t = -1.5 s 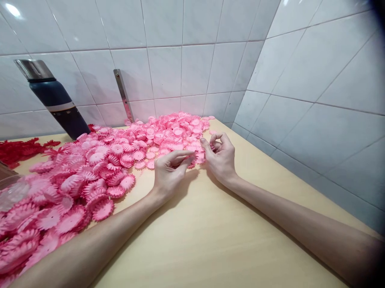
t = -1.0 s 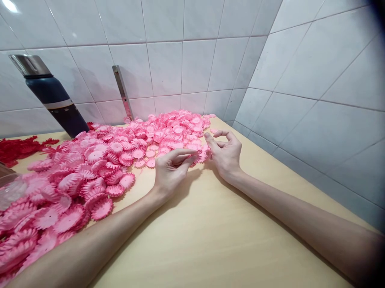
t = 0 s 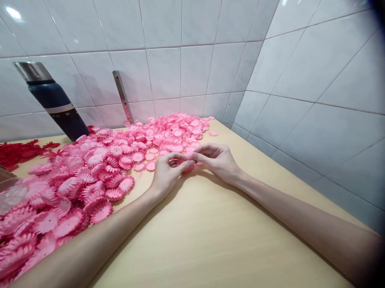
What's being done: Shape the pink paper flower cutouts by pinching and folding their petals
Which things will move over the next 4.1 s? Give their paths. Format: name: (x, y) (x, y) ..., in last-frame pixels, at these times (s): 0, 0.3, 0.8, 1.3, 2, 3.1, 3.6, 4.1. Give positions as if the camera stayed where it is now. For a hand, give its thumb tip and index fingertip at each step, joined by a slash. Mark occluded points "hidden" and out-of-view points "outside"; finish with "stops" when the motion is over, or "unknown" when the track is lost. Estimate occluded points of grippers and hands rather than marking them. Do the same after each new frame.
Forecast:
layered pink paper flower: (190, 166) (189, 164) (190, 166) (193, 169) (193, 167) (198, 160) stops
pink paper flower cutout: hidden hidden hidden (229, 135) (190, 155) hidden hidden hidden
left hand: (196, 161)/(191, 162) (188, 157)/(188, 158) (194, 160)/(192, 155) (196, 164)/(197, 155) (192, 161)/(191, 146) (198, 165)/(192, 152) (196, 164)/(192, 157) (191, 165)/(197, 158)
right hand: (195, 157)/(194, 154) (200, 144)/(208, 143) (199, 149)/(194, 145) (229, 132)/(227, 138) (192, 159)/(192, 150) (197, 152)/(200, 158) (205, 138)/(211, 154) (200, 142)/(205, 156)

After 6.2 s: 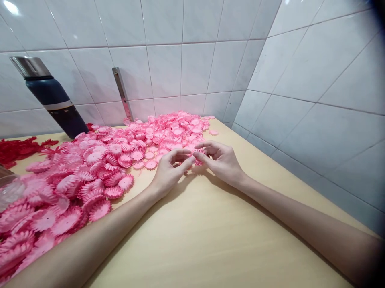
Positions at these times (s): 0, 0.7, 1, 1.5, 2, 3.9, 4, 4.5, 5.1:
layered pink paper flower: (197, 159) (193, 161) (197, 159) (196, 157) (195, 169) (196, 166) (196, 167) (193, 162) (197, 160)
pink paper flower cutout: hidden hidden hidden hidden hidden (230, 129) (217, 132) (194, 158) hidden
left hand: (197, 159)/(195, 155) (193, 158)/(189, 152) (194, 161)/(191, 152) (190, 161)/(189, 150) (196, 159)/(193, 167) (198, 163)/(196, 163) (198, 161)/(193, 159) (193, 155)/(192, 157) (198, 163)/(196, 156)
right hand: (194, 154)/(194, 150) (194, 157)/(195, 159) (204, 143)/(205, 149) (207, 140)/(206, 147) (193, 154)/(193, 155) (227, 130)/(225, 133) (212, 137)/(211, 133) (191, 164)/(191, 155) (193, 156)/(197, 153)

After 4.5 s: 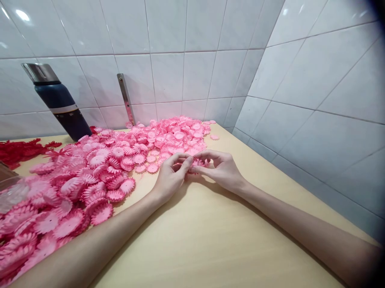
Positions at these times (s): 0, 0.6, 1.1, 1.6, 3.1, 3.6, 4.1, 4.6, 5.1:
pink paper flower cutout: hidden hidden hidden hidden (223, 142) (196, 162) hidden hidden hidden
left hand: (195, 159)/(194, 162) (200, 167)/(197, 161) (196, 165)/(190, 158) (197, 165)/(191, 158) (198, 167)/(196, 167) (195, 163)/(197, 161) (199, 168)/(196, 161) (194, 165)/(191, 157) (193, 167)/(192, 166)
right hand: (192, 169)/(193, 160) (195, 161)/(198, 157) (196, 164)/(196, 165) (207, 148)/(208, 153) (220, 138)/(228, 138) (194, 168)/(194, 158) (196, 162)/(201, 158) (196, 161)/(196, 164) (199, 157)/(200, 164)

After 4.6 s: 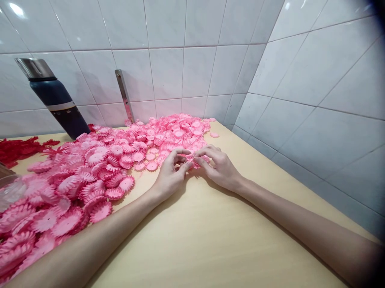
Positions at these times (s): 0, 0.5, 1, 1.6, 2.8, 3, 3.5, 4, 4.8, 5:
layered pink paper flower: (194, 162) (195, 164) (196, 171) (194, 172) (196, 166) (196, 164) (195, 163) (195, 161) (194, 162) (193, 164)
left hand: (194, 162)/(191, 155) (193, 165)/(192, 163) (199, 164)/(190, 161) (197, 165)/(191, 162) (197, 163)/(193, 161) (196, 162)/(193, 161) (200, 166)/(195, 159) (200, 164)/(192, 159) (195, 161)/(187, 158) (195, 161)/(187, 155)
right hand: (196, 158)/(195, 161) (199, 154)/(200, 162) (195, 159)/(201, 165) (202, 149)/(206, 157) (196, 159)/(196, 156) (193, 168)/(195, 158) (194, 161)/(198, 157) (198, 155)/(199, 161) (198, 158)/(202, 164) (196, 161)/(200, 164)

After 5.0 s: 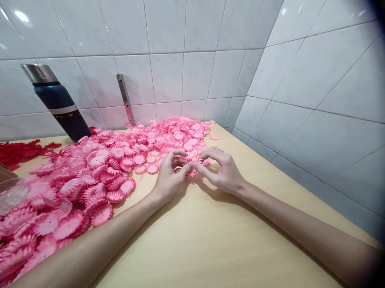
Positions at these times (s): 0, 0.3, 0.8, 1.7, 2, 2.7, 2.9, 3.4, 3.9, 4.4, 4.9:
left hand: (195, 164)/(187, 157) (197, 165)/(188, 158) (195, 168)/(188, 164) (197, 161)/(195, 162) (197, 163)/(195, 160) (201, 169)/(194, 157) (203, 172)/(195, 158) (202, 169)/(192, 158) (199, 167)/(187, 162) (199, 166)/(189, 156) (197, 165)/(186, 155)
right hand: (196, 163)/(201, 167) (196, 162)/(199, 164) (208, 147)/(208, 154) (194, 166)/(194, 160) (194, 168)/(195, 159) (195, 163)/(200, 160) (194, 163)/(199, 161) (195, 164)/(199, 166) (197, 162)/(200, 167) (198, 161)/(198, 165) (197, 158)/(199, 150)

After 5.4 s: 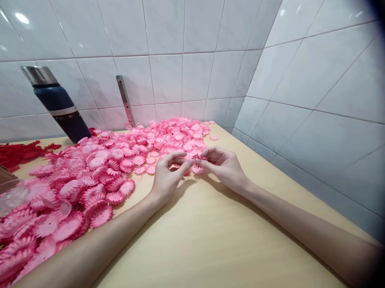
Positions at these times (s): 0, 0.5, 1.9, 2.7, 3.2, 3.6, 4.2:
layered pink paper flower: (194, 158) (198, 162) (192, 164) (192, 160) (194, 157) (197, 164) (206, 148)
left hand: (195, 161)/(188, 155) (200, 167)/(196, 161) (191, 165)/(192, 168) (191, 163)/(187, 169) (195, 162)/(190, 163) (192, 163)/(184, 161) (177, 158)/(178, 150)
right hand: (197, 162)/(200, 158) (196, 160)/(203, 158) (195, 168)/(197, 160) (198, 158)/(196, 152) (197, 161)/(201, 161) (197, 158)/(209, 156) (205, 152)/(207, 145)

